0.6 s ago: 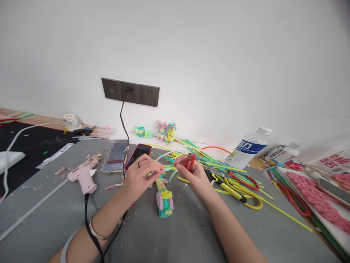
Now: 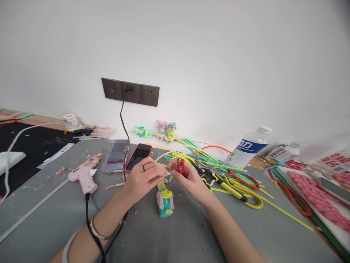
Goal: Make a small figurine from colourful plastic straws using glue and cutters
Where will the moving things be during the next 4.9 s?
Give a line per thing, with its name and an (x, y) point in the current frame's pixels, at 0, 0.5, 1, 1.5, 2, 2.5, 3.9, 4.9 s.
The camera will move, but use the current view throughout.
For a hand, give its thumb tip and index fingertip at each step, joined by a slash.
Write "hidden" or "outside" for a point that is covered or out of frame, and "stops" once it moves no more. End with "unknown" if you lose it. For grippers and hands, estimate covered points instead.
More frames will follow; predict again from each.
red lighter: (181, 167) (182, 165) (185, 164) (183, 166) (183, 165) (184, 167) (188, 164) (176, 169)
left hand: (164, 172)/(166, 178) (165, 171)/(165, 177) (165, 169)/(164, 164) (166, 168)/(166, 169) (167, 170)/(165, 164) (168, 170)/(165, 165) (168, 169)/(164, 174) (165, 163)/(161, 169)
right hand: (170, 169)/(168, 169) (170, 167)/(169, 168) (170, 167)/(170, 169) (168, 168)/(169, 172) (167, 170)/(169, 171) (167, 173)/(169, 175) (171, 168)/(172, 166) (174, 162)/(180, 176)

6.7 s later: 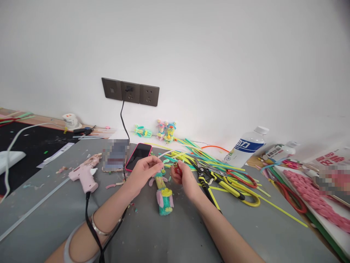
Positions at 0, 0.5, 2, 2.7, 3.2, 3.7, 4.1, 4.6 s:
red lighter: (177, 169) (178, 169) (175, 169) (182, 163) (184, 168) (186, 167) (191, 165) (188, 166)
left hand: (165, 162)/(161, 168) (166, 163)/(161, 169) (167, 166)/(162, 171) (167, 166)/(161, 172) (170, 169)/(161, 175) (169, 170)/(161, 175) (167, 166)/(164, 173) (169, 169)/(165, 175)
right hand: (175, 160)/(181, 178) (177, 157)/(179, 177) (172, 161)/(180, 178) (172, 163)/(170, 164) (167, 170)/(165, 169) (167, 169)/(168, 168) (171, 164)/(173, 165) (169, 166)/(168, 167)

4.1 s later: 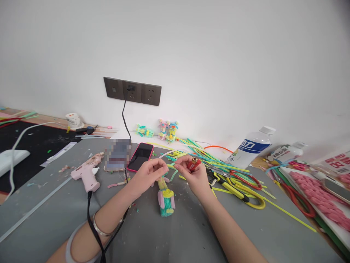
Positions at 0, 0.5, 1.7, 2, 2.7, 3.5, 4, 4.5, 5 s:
red lighter: (193, 165) (190, 167) (188, 166) (188, 164) (187, 163) (184, 167) (186, 169) (186, 169) (181, 170)
right hand: (173, 165)/(175, 166) (171, 166)/(170, 167) (172, 166)/(175, 170) (173, 165)/(175, 169) (174, 165)/(175, 169) (184, 157)/(184, 175) (184, 158)/(188, 175) (182, 158)/(187, 176) (178, 161)/(184, 177)

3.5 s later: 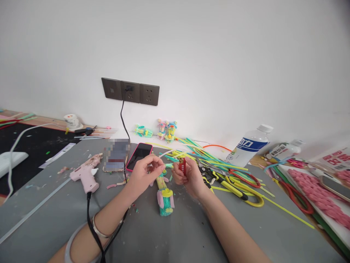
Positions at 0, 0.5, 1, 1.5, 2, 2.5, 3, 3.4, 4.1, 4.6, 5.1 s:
red lighter: (183, 167) (185, 168) (184, 168) (179, 169) (186, 151) (183, 160) stops
short mint-green straw piece: (168, 166) (169, 166) (169, 166) (169, 166) (164, 160) (167, 165) (169, 167) (170, 174) (170, 188) (171, 189) (174, 193)
left hand: (164, 165)/(162, 169) (164, 165)/(162, 170) (164, 165)/(162, 170) (167, 165)/(164, 171) (162, 160)/(159, 165) (164, 165)/(160, 170) (165, 168)/(162, 172) (163, 172)/(160, 174) (169, 178)/(167, 177) (169, 177)/(168, 177) (167, 174)/(166, 177)
right hand: (182, 156)/(183, 175) (182, 157)/(187, 174) (181, 158)/(186, 175) (177, 161)/(183, 176) (188, 153)/(191, 154) (167, 166)/(167, 166) (168, 166)/(170, 168) (168, 175)/(171, 178) (169, 189)/(174, 193) (168, 190)/(172, 195) (175, 194)/(177, 197)

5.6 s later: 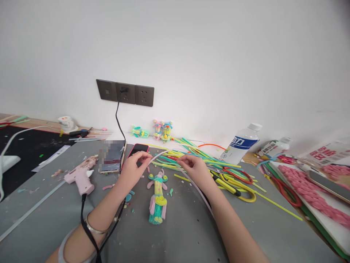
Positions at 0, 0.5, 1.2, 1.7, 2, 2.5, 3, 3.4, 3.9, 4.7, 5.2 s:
long mint-green fuzzy straw: (174, 168) (173, 167) (167, 160) (171, 167) (188, 186) (182, 177) (178, 165) (178, 167) (182, 161) (180, 168) (180, 169)
left hand: (149, 158)/(152, 160) (150, 155)/(152, 158) (156, 159)/(156, 161) (164, 173)/(164, 176) (164, 169)/(164, 168) (163, 171)/(160, 175) (164, 173)/(163, 176) (165, 180)/(163, 182) (165, 171)/(166, 172) (170, 185)/(166, 184) (170, 188)/(166, 190)
right hand: (177, 161)/(178, 165) (180, 167)/(180, 168) (174, 159)/(178, 162) (178, 157)/(176, 159) (170, 168)/(170, 165) (167, 171)/(166, 172) (167, 172)/(168, 176) (167, 178)/(169, 180) (174, 171)/(174, 172) (170, 180)/(172, 180) (169, 186)/(171, 185)

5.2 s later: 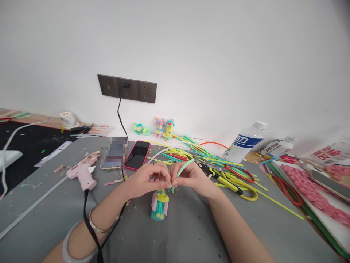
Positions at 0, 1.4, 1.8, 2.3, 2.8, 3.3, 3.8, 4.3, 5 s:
long mint-green fuzzy straw: (183, 167) (184, 164) (185, 167) (185, 167) (184, 168) (185, 174) (185, 167) (185, 168) (174, 154)
left hand: (173, 186)/(169, 187) (171, 178)/(167, 180) (169, 173)/(166, 176) (166, 171)/(166, 172) (165, 171)/(162, 176) (163, 168)/(160, 178) (165, 167)/(165, 168) (169, 171)/(163, 176) (165, 163)/(159, 170)
right hand: (172, 183)/(174, 183) (170, 176)/(172, 176) (169, 174)/(170, 173) (168, 171)/(169, 172) (168, 169)/(167, 171) (170, 169)/(169, 173) (173, 165)/(171, 167) (171, 168)/(169, 169) (188, 157)/(185, 151)

